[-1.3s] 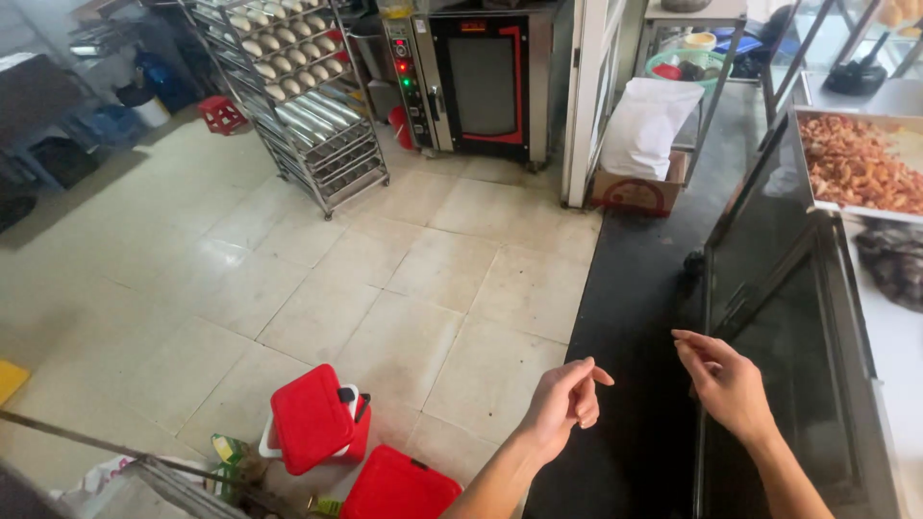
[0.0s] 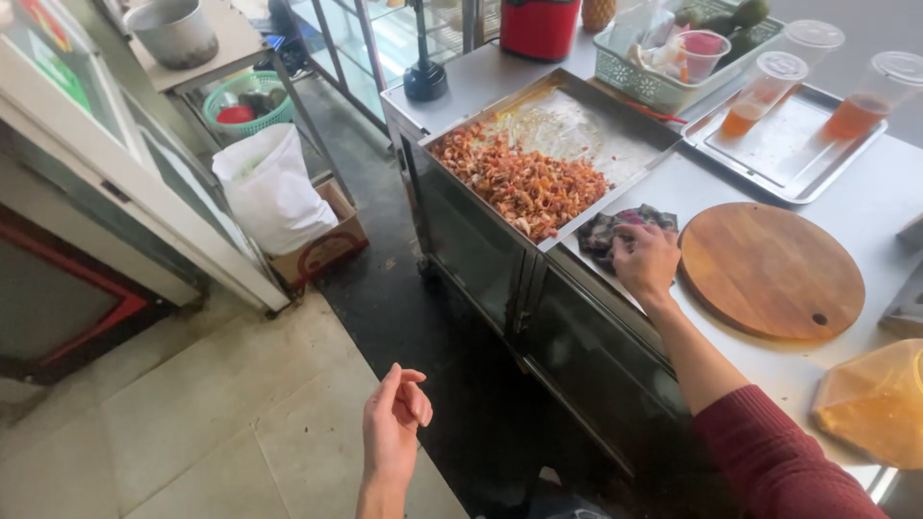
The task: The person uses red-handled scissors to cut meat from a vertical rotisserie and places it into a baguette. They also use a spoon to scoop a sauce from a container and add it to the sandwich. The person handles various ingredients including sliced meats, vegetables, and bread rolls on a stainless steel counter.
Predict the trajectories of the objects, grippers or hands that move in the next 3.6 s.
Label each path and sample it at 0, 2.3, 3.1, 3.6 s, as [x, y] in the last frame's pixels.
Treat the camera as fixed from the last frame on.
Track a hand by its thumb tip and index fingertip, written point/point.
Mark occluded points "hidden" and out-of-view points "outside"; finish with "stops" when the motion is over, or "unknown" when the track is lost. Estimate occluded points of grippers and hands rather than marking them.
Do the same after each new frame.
dark patterned cloth: [620, 235] [641, 261] [637, 255] [630, 258]
left hand: [397, 366]/[424, 380] [476, 287]/[483, 304] [572, 382]/[591, 346] [693, 485]/[759, 465]
right hand: [617, 238]/[615, 228] [644, 296]/[652, 280] [632, 290]/[643, 279] [647, 254]/[652, 258]

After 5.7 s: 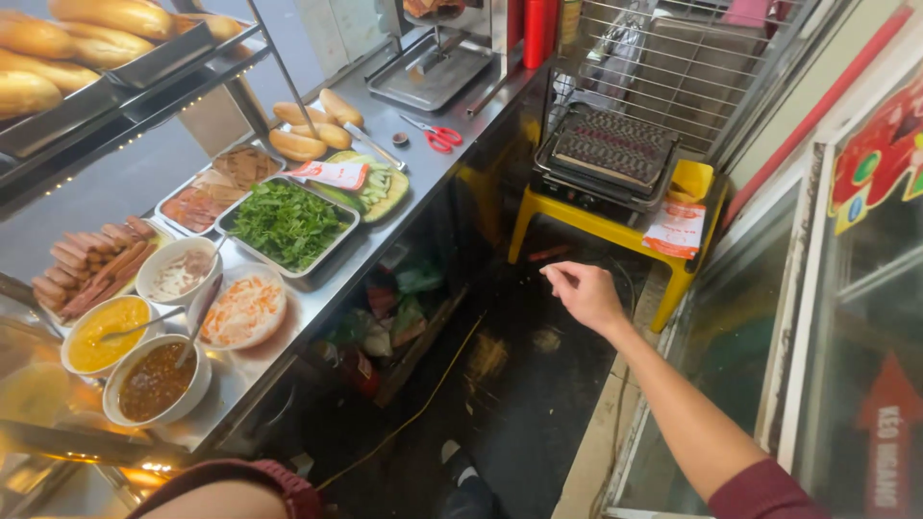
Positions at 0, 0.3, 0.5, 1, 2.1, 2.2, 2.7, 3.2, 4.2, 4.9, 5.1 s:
right hand: [546, 271]/[541, 270] [562, 208]/[559, 209] [560, 165]/[556, 169] [539, 112]/[538, 111] [452, 144]/[442, 139] [451, 154]/[439, 147] [450, 155]/[440, 152] [449, 149]/[440, 150] [453, 149]/[449, 153] stops

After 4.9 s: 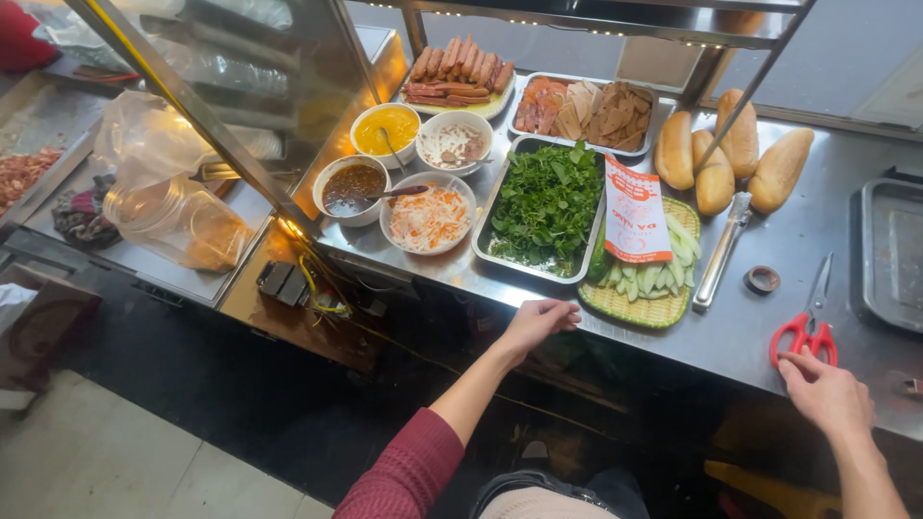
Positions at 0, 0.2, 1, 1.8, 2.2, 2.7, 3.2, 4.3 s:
metal pâté spoon: hidden hidden [459, 153] [436, 123] [439, 121] [407, 116] [414, 124] [416, 128]
left hand: [569, 307]/[579, 311] [553, 292]/[569, 296] [411, 243]/[428, 251] [395, 144]/[401, 151] [409, 131]/[405, 148] [409, 131]/[410, 147] [408, 135]/[410, 149] [411, 140]/[418, 153]
right hand: [783, 363]/[784, 356] [784, 363]/[786, 356] [584, 221]/[584, 215] [463, 120]/[461, 120] [464, 135]/[463, 132] [436, 141]/[430, 136] [449, 143]/[442, 139] [447, 152]/[441, 145]

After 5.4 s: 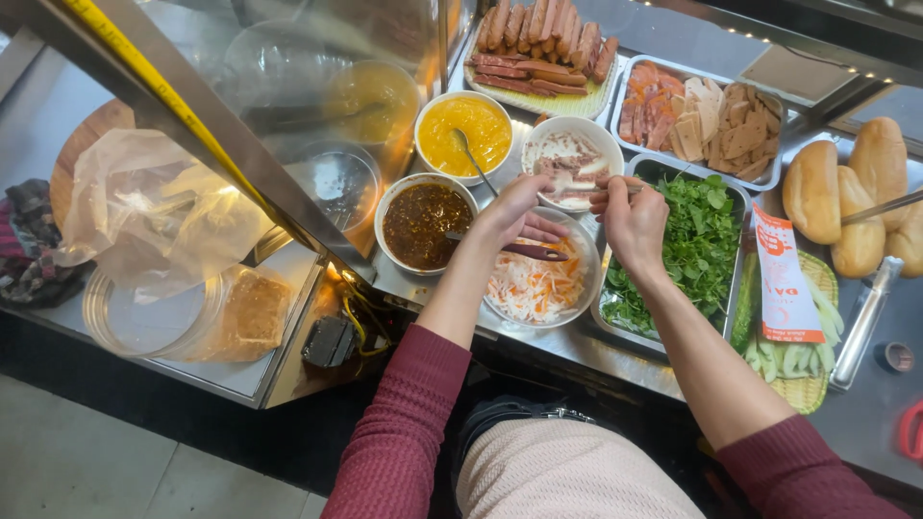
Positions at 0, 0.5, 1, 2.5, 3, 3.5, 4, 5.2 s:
metal pâté spoon: [580, 179] [574, 168] [581, 187] [579, 185] [613, 174] [610, 169] [606, 161] [572, 189]
left hand: [556, 184]/[529, 177] [553, 185]/[525, 179] [550, 181]/[527, 179] [535, 168]/[520, 178] [535, 172]/[520, 181] [543, 169]/[527, 180] [545, 173]/[530, 184] [543, 179]/[553, 186]
right hand: [613, 183]/[596, 184] [602, 198]/[593, 186] [605, 214]/[597, 206] [597, 210]/[588, 202] [622, 191]/[613, 183] [624, 197]/[615, 188] [619, 190]/[613, 182] [591, 208]/[581, 212]

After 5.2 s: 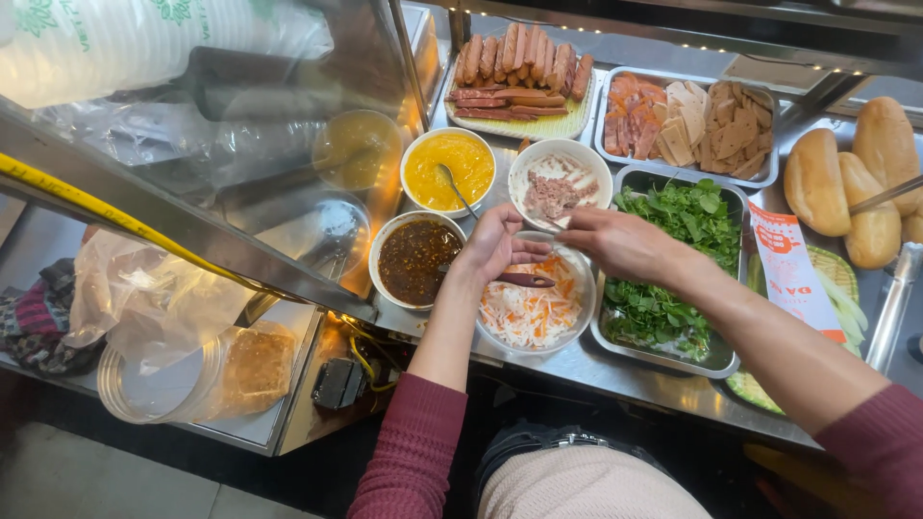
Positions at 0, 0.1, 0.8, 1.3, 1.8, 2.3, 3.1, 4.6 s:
metal pâté spoon: [548, 221] [566, 210] [573, 197] [595, 190] [587, 202] [587, 202] [584, 202] hidden
left hand: [521, 212]/[536, 215] [522, 212]/[536, 217] [525, 213]/[540, 220] [525, 212]/[540, 219] [522, 213]/[532, 218] [523, 214]/[531, 217] [514, 201]/[507, 191] outside
right hand: [568, 238]/[560, 242] [593, 220]/[582, 220] [594, 203]/[587, 195] [612, 221]/[606, 212] [605, 205]/[604, 207] [605, 215]/[599, 212] [598, 233]/[589, 223] outside

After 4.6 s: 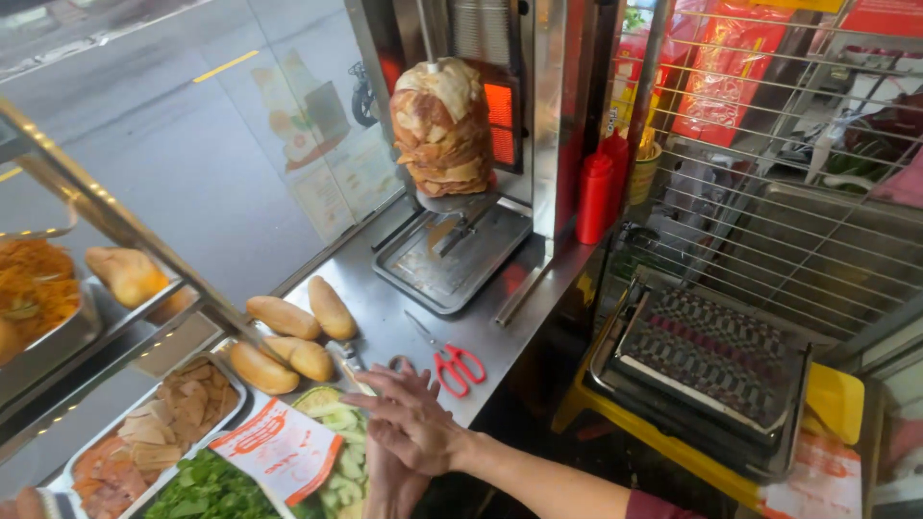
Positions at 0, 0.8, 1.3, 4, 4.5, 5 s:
left hand: [373, 409]/[399, 379] [525, 338]/[511, 334] [468, 346]/[476, 353] unknown
right hand: [371, 424]/[343, 399] [518, 312]/[503, 316] [499, 322]/[485, 324] [452, 325]/[440, 324] [445, 333]/[431, 332] [451, 333]/[440, 334]

